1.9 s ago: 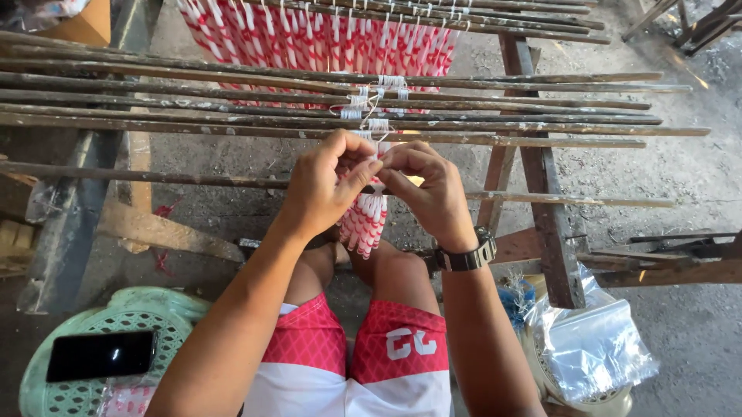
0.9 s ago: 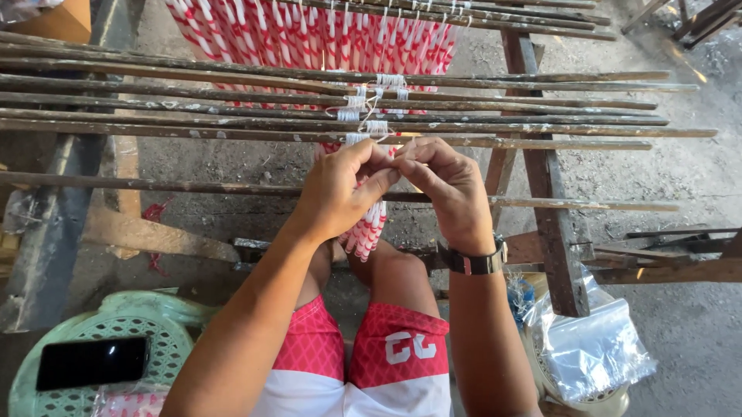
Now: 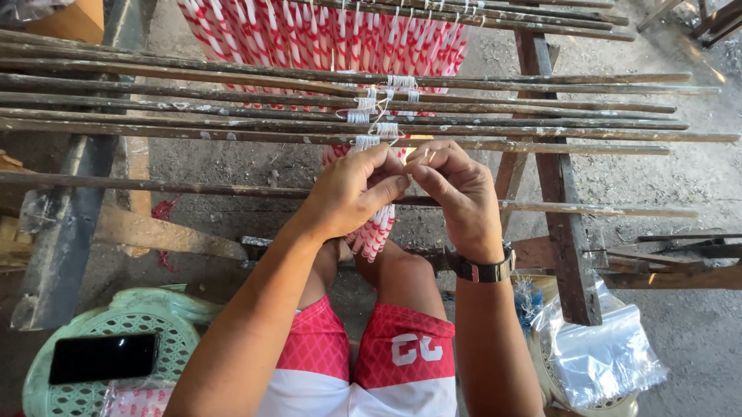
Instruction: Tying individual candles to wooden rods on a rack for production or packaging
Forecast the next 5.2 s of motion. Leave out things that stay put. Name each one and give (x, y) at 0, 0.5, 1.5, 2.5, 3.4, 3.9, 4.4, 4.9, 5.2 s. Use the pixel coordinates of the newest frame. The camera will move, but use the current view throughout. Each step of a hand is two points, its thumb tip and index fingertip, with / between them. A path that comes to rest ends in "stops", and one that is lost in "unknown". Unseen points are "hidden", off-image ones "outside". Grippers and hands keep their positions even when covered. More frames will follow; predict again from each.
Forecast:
white wick string: (405, 159) (408, 158) (418, 151) (381, 225) (382, 230) (411, 223) stops
left hand: (409, 178)/(408, 181) (407, 179)/(406, 181) (418, 164)/(419, 166) (390, 188)/(386, 194) (376, 250)/(374, 253) (404, 223)/(401, 226) (407, 213)/(405, 213) (406, 213)/(403, 213) (404, 212)/(401, 207)
right hand: (413, 170)/(412, 175) (420, 163)/(416, 165) (426, 152)/(422, 160) (406, 234)/(387, 227) (393, 232)/(389, 239) (413, 227)/(406, 232) (421, 223)/(413, 229) stops

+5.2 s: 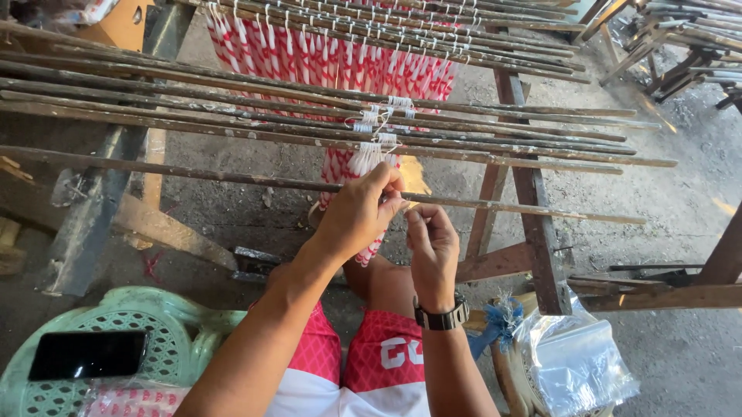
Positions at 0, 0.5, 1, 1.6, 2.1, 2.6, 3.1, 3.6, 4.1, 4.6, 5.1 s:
right hand: (416, 214)/(407, 219) (415, 211)/(407, 215) (411, 195)/(412, 201) (404, 195)/(411, 198) (407, 197)/(413, 201) (414, 196)/(422, 190) (422, 196)/(419, 197) (421, 196)/(420, 200) (423, 193)/(420, 199) (417, 192)/(417, 197) (410, 200)/(415, 206)

